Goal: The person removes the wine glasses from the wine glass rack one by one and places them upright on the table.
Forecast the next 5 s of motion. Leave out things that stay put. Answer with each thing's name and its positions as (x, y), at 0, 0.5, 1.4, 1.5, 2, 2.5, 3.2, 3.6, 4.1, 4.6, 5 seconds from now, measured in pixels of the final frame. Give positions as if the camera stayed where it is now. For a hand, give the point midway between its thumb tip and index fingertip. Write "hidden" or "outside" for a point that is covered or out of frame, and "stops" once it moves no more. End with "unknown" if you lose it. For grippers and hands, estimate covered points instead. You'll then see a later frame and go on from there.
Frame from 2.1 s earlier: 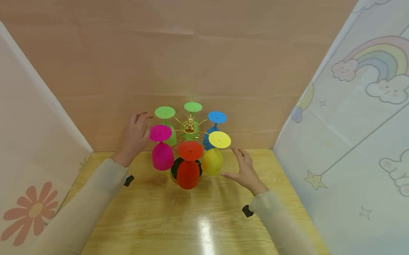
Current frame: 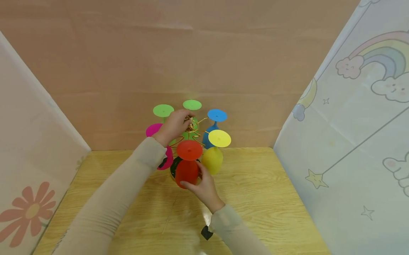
red plastic wine glass: (188, 168) (188, 166) (187, 160) (187, 160) (185, 159) (183, 158) (182, 159) (182, 162) stops
right hand: (188, 172) (189, 172) (186, 166) (186, 165) (185, 164) (184, 164) (184, 166) (184, 170) stops

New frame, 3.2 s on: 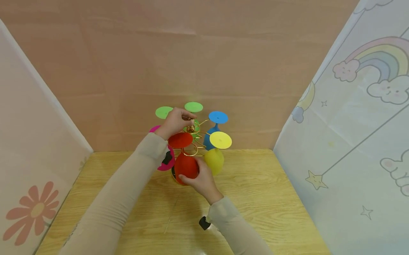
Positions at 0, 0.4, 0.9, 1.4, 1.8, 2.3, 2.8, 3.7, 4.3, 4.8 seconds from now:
red plastic wine glass: (185, 161) (185, 164) (184, 167) (181, 165) (183, 165) (189, 173) (192, 177) (195, 179) (200, 189) (198, 190)
right hand: (186, 167) (187, 171) (187, 174) (184, 172) (185, 172) (191, 178) (194, 183) (196, 184) (206, 194) (204, 195)

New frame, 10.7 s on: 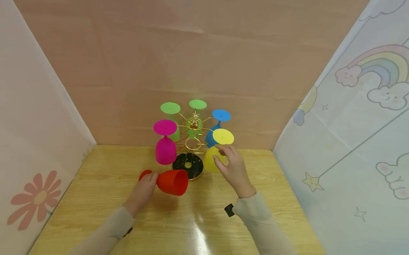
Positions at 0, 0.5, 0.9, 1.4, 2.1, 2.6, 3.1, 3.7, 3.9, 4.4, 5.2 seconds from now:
red plastic wine glass: (167, 181) (145, 174) (137, 163) (138, 159) (141, 160) stops
magenta plastic wine glass: (166, 145) (166, 145) (166, 145) (166, 145) (166, 145) (166, 145) (172, 151) (180, 157) (185, 160) (190, 164) (191, 165)
left hand: (158, 183) (143, 175) (142, 170) (141, 168) (143, 169) (143, 171) (142, 172) (142, 173) (142, 173) (142, 172) (131, 168)
right hand: (217, 153) (214, 133) (207, 122) (201, 116) (195, 116) (196, 116) (198, 117) (201, 119) (203, 120) (200, 121) (200, 120)

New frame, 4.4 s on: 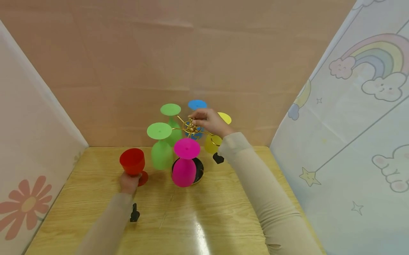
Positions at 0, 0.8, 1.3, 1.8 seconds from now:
left hand: (137, 175) (125, 172) (116, 139) unknown

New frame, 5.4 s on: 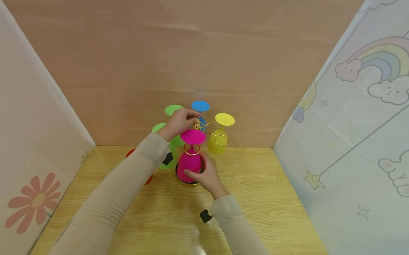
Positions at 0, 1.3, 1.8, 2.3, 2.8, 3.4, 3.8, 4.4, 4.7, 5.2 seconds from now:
magenta plastic wine glass: (190, 159) (189, 163) (192, 168) (195, 174) (195, 178) (194, 180) (195, 183) (197, 184) (196, 184) hidden
right hand: (191, 161) (190, 167) (194, 172) (197, 178) (198, 183) (201, 186) (203, 187) (206, 187) (206, 186) unknown

